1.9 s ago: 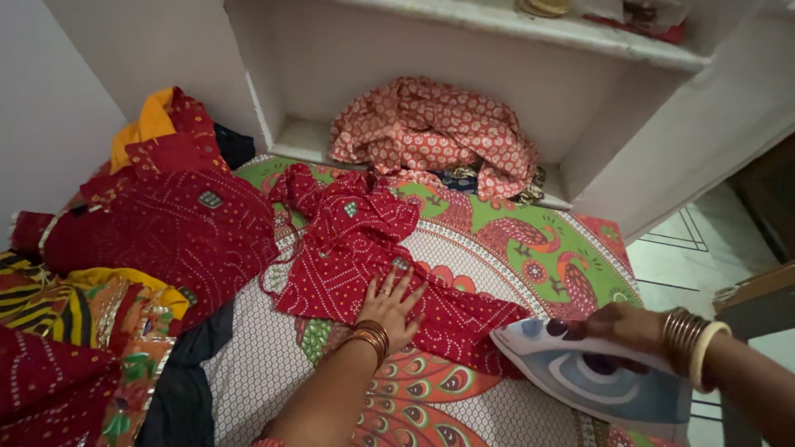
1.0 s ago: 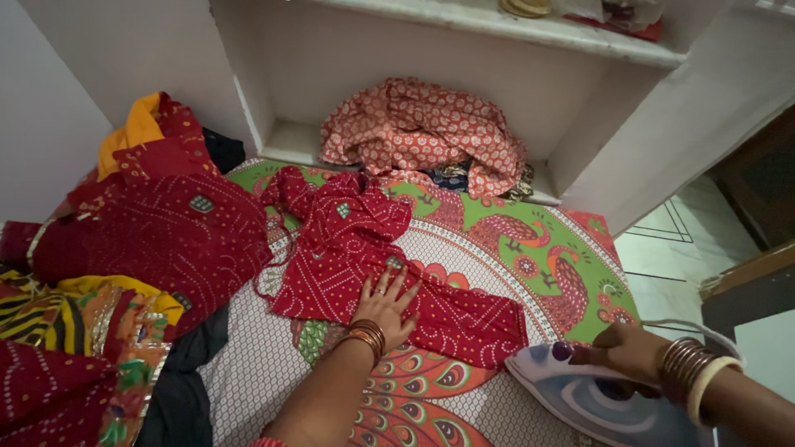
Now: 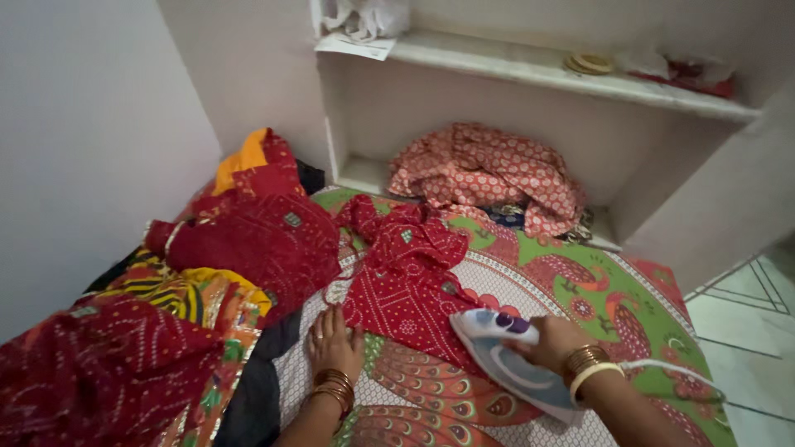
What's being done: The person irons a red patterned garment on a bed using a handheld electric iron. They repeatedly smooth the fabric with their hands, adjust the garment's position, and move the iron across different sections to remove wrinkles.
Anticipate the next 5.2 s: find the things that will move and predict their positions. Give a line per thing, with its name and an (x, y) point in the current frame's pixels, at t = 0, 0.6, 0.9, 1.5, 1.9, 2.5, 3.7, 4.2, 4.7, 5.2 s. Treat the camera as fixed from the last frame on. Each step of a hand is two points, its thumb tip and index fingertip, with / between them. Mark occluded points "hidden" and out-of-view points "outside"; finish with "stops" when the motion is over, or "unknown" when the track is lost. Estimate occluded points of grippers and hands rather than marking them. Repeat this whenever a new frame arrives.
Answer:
white and blue electric iron: (515, 360) (485, 342) (450, 356) (401, 323) (380, 286) (394, 346) (617, 430) (600, 420) (564, 390) (543, 372)
red dotted blouse: (412, 283) (412, 283) (404, 278) (401, 268) (400, 248) (417, 287) (417, 287) (417, 287) (417, 287) (419, 296)
left hand: (359, 327)/(338, 304) (348, 319)/(335, 308) (339, 311)/(331, 305) (334, 315)/(321, 297) (330, 318)/(317, 297) (334, 298)/(318, 284) (468, 354)/(468, 319) (444, 354)/(440, 317) (428, 326)/(434, 297) (457, 286)/(458, 285)
right hand: (504, 348)/(527, 341) (471, 330)/(500, 326) (443, 347)/(476, 319) (392, 311)/(420, 297) (365, 269)/(397, 259) (384, 336)/(414, 321) (612, 407)/(642, 430) (594, 387)/(626, 396) (557, 368)/(592, 376) (541, 362)/(569, 356)

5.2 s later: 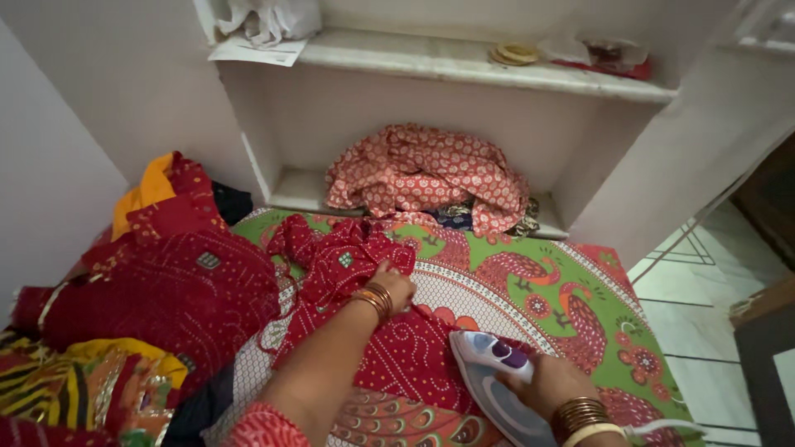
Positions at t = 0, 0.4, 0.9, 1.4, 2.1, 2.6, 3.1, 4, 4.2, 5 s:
white and blue electric iron: (499, 386) (472, 365) (442, 345) (421, 321) (423, 310) (448, 370) (369, 340) (419, 389) (506, 410) (545, 398)
red dotted blouse: (366, 317) (366, 321) (366, 316) (360, 312) (348, 310) (357, 312) (344, 293) (364, 306) stops
left hand: (404, 300)/(406, 299) (383, 297)/(388, 287) (377, 254)/(378, 255) (347, 257)/(353, 237) (286, 324)/(279, 318) (287, 310)/(279, 311) (285, 308)/(278, 307) (384, 347)/(369, 311) (404, 381)/(395, 341) (400, 391)/(387, 344)
right hand: (496, 377)/(523, 362) (467, 355)/(498, 347) (434, 331)/(467, 325) (409, 301)/(442, 296) (410, 287)/(442, 288) (447, 371)/(462, 345) (355, 327)/(390, 308) (403, 365)/(441, 360) (496, 381)/(529, 387) (532, 366)/(567, 366)

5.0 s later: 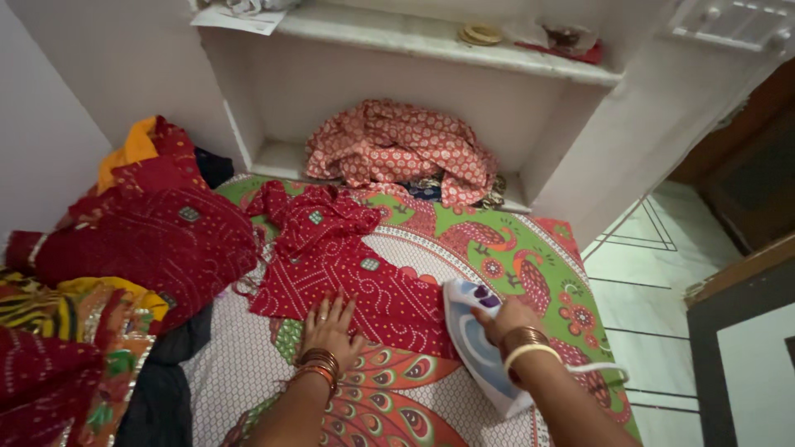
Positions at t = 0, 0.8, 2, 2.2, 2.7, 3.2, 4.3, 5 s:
white and blue electric iron: (482, 338) (460, 320) (495, 336) (467, 327) (420, 381) (475, 271) (491, 238) (491, 238)
red dotted blouse: (335, 264) (335, 264) (335, 264) (335, 264) (335, 264) (335, 264) (335, 264) (180, 356)
left hand: (358, 334)/(350, 294) (354, 338)/(343, 300) (356, 336)/(343, 295) (356, 336)/(342, 299) (319, 332)/(298, 305) (316, 331)/(294, 302) (280, 308)/(284, 288) outside
right hand: (472, 310)/(503, 312) (450, 292)/(477, 302) (487, 312)/(505, 326) (455, 308)/(486, 312) (414, 378)/(439, 364) (489, 277)/(487, 265) (451, 375)/(448, 336) (422, 418)/(404, 395)

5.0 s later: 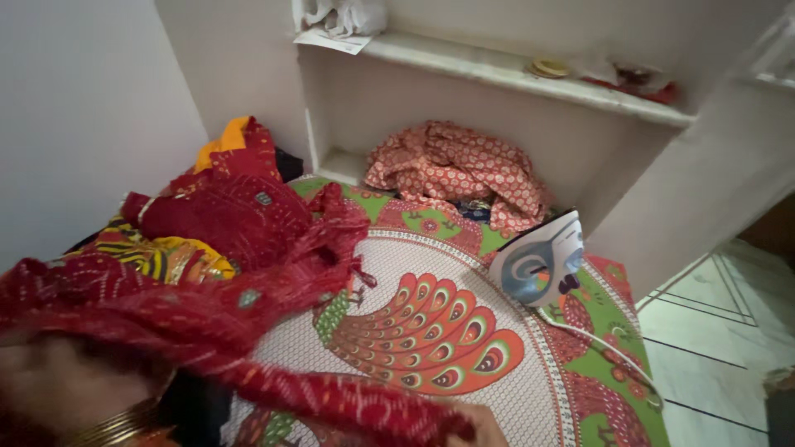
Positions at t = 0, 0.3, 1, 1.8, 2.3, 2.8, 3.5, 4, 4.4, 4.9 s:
white and blue electric iron: (539, 263) (539, 263) (539, 263) (539, 263) (534, 252) (483, 349) (477, 311) (460, 313) (449, 296) (432, 275)
red dotted blouse: (248, 317) (323, 339) (406, 309) (375, 303) stops
left hand: (105, 342)/(96, 328) (223, 244)/(216, 228) (412, 259)/(410, 237) (467, 369)/(464, 335) (445, 366)/(436, 324) (437, 359)/(420, 322) (382, 354)/(373, 324) (386, 352)/(376, 323) (386, 351)/(374, 324) (385, 358)/(377, 327)
right hand: (450, 423)/(435, 398) (533, 415)/(526, 409) (567, 380)/(564, 375) (548, 317)/(580, 297) (538, 267)/(544, 264) (491, 347)/(501, 332) (468, 296)/(486, 293) (450, 300)/(470, 301) (440, 283)/(456, 285) (418, 256)/(445, 258)

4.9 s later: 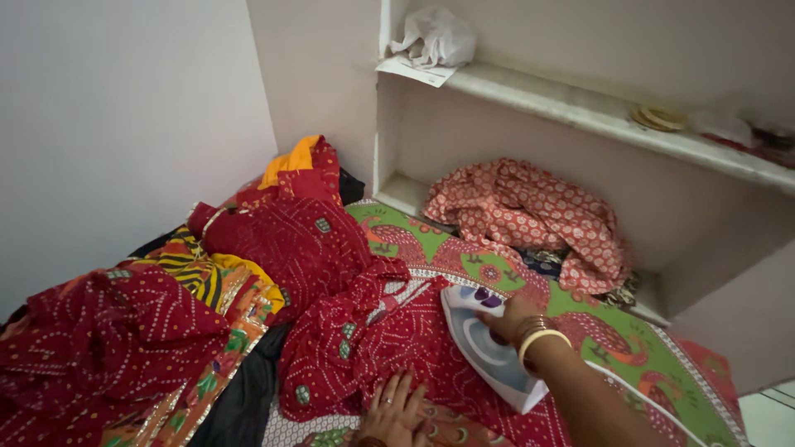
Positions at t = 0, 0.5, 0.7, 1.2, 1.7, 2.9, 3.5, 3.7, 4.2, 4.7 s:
white and blue electric iron: (489, 340) (489, 338) (503, 374) (549, 411) (501, 422) (473, 350) (462, 304) (459, 308) (460, 299) (486, 305)
red dotted blouse: (410, 344) (410, 344) (410, 344) (420, 334) (423, 331) (391, 339) (391, 336) (389, 337) (393, 336) (399, 331)
left hand: (424, 425)/(418, 385) (425, 428)/(419, 384) (426, 427)/(419, 386) (436, 348)/(426, 326) (434, 334)/(422, 324) (424, 332)/(419, 327) (426, 335)/(418, 330) (426, 335)/(417, 328) (427, 337)/(426, 324) (424, 335)/(424, 323)
right hand: (476, 316)/(507, 320) (474, 315)/(507, 312) (490, 351)/(521, 357) (546, 395)/(573, 418) (508, 425)/(526, 415) (459, 325)/(492, 328) (448, 280)/(476, 279) (446, 284)/(476, 281) (447, 272)/(473, 269) (472, 280)/(500, 284)

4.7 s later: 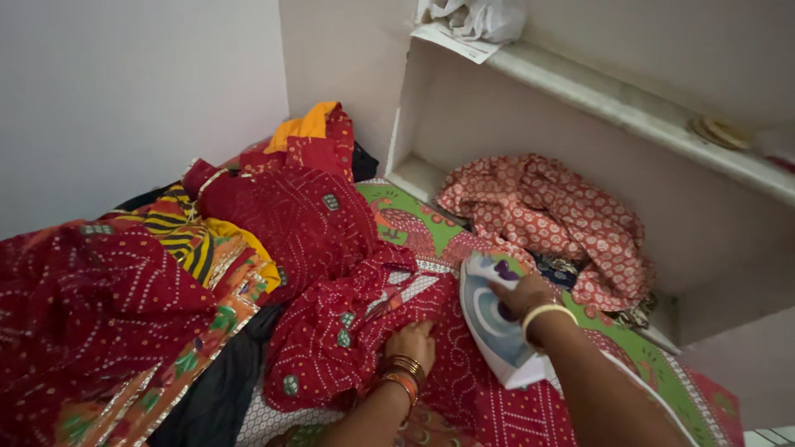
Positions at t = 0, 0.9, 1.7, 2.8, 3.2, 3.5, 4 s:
white and blue electric iron: (499, 314) (494, 414) (491, 430) (480, 405) (489, 394) (475, 386) (455, 374)
red dotted blouse: (397, 325) (400, 333) (400, 349) (398, 351) (402, 346) (400, 344) (386, 340)
left hand: (429, 338)/(430, 324) (430, 337)/(431, 322) (398, 336)/(392, 328) (396, 335)/(393, 330) (399, 339)/(394, 335) stops
right hand: (489, 286)/(518, 294) (494, 405)/(516, 417) (493, 424)/(509, 412) (473, 385)/(496, 393) (484, 378)/(505, 391) (468, 362)/(489, 383) (445, 347)/(466, 365)

